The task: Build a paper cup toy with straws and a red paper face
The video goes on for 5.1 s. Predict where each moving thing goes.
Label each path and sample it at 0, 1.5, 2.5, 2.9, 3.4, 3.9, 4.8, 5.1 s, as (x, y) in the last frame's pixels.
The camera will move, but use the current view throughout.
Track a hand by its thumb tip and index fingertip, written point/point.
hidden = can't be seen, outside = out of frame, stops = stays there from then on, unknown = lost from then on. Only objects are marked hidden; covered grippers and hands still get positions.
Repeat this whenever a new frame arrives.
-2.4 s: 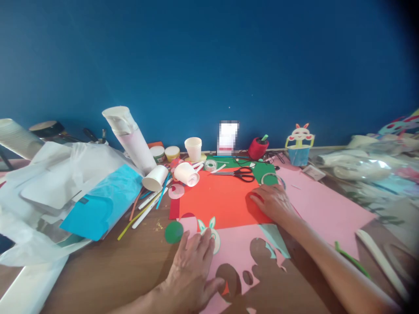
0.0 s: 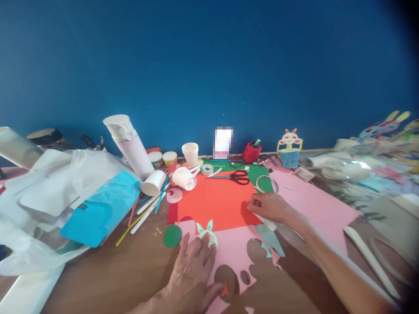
white marker pen: hidden (195, 172) (218, 222) (225, 246) (224, 244) (223, 236) (225, 204) (227, 200)
blue marker cap: hidden hidden (206, 240) (212, 276) (210, 266) (211, 262) (211, 267) (211, 267)
white glue stick: (265, 222) (221, 202) (221, 202) (221, 202) (221, 202) (221, 202) (216, 203) (223, 187)
left hand: (220, 284)/(218, 248) (218, 275)/(216, 246) (222, 272)/(218, 248) (226, 282)/(218, 251) (217, 266)/(219, 245) stops
right hand: (250, 204)/(256, 208) (198, 175)/(194, 174) (226, 215)/(219, 214) (233, 241)/(224, 239) (233, 246)/(222, 240) (218, 256)/(211, 256) (219, 206)/(217, 198) (219, 203)/(211, 198)

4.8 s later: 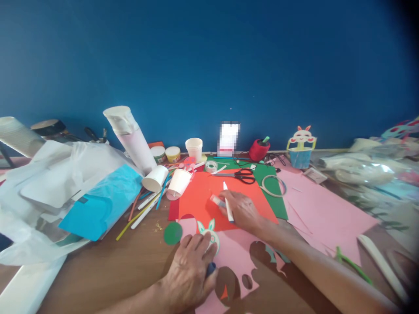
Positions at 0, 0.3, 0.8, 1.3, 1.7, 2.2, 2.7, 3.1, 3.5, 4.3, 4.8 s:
white marker pen: (228, 203) (230, 200) (224, 208) (222, 214) (221, 214) (220, 213) (221, 210) (222, 207) (223, 206) (226, 204) (227, 205)
white glue stick: (219, 201) (227, 186) (228, 178) stops
right hand: (222, 205)/(220, 196) (222, 202)/(213, 197) (215, 212)/(217, 217) (215, 217)/(217, 221) (214, 218)/(214, 222) (215, 217)/(215, 222) (215, 214)/(216, 220) (216, 211)/(216, 217) (216, 209)/(217, 216) (219, 207)/(220, 214) (220, 207)/(221, 213)

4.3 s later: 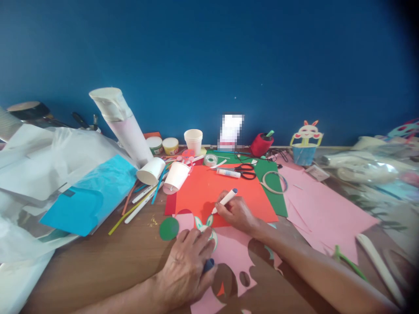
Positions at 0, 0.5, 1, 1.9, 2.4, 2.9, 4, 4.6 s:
white marker pen: (225, 201) (226, 201) (227, 202) (228, 205) (228, 207) (226, 210) (226, 214) (229, 201)
right hand: (218, 204)/(219, 211) (219, 203)/(220, 210) (220, 205)/(220, 210) (220, 209)/(221, 213) (220, 211)/(221, 214) (218, 214)/(220, 217) (218, 217)/(219, 220) (219, 204)/(219, 205)

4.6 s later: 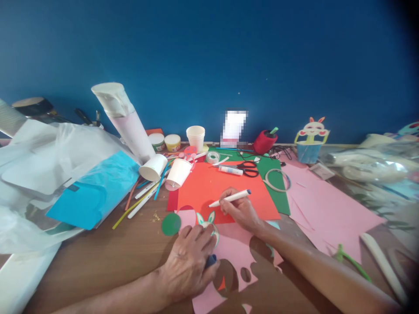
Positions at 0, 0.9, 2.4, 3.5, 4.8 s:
white marker pen: (231, 198) (222, 205) (220, 205) (220, 205) (217, 207)
right hand: (221, 201)/(221, 202) (216, 209)/(216, 213) (214, 210)/(213, 214) (213, 209)/(212, 212) (208, 211)/(207, 211)

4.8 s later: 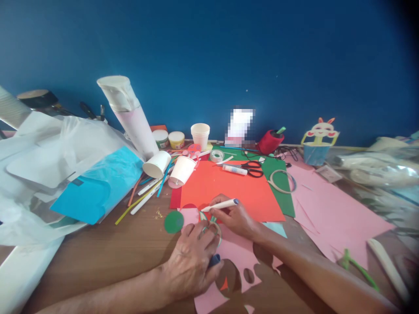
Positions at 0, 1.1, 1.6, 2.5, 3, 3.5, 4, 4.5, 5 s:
blue marker cap: (214, 260) (215, 260) (215, 262) (215, 263) (215, 263) (215, 264) (215, 264) (215, 265) (217, 273)
left hand: (223, 262)/(225, 239) (223, 262)/(225, 238) (223, 264)/(223, 239) (223, 263)/(223, 238) (223, 265)/(223, 237) (224, 267)/(223, 239) (222, 264)/(223, 237) (221, 264)/(222, 236) (220, 271)/(219, 239)
right hand: (212, 210)/(210, 210) (212, 211)/(208, 210) (212, 211)/(208, 210) (212, 214)/(210, 213) (212, 216)/(210, 216) (213, 217)/(210, 217) stops

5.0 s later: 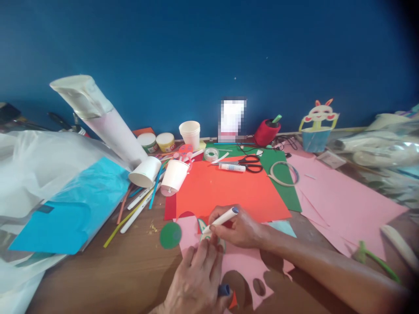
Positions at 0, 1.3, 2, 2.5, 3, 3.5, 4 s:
white marker pen: (221, 220) (238, 193) (281, 170) (290, 165) (239, 199) (220, 211) (216, 220)
blue marker cap: (224, 290) (178, 228) (170, 224) (171, 230) (171, 215) (172, 213) (187, 223)
left hand: (227, 288)/(222, 249) (185, 226)/(185, 228) (175, 219)/(181, 209) (180, 223)/(186, 219) (165, 210)/(173, 207) (177, 215)/(182, 210) (188, 226)/(194, 221)
right hand: (215, 227)/(211, 228) (235, 195)/(228, 185) (285, 178)/(277, 163) (285, 176)/(280, 162) (246, 207)/(240, 195) (228, 215)/(219, 209) (226, 224)/(218, 218)

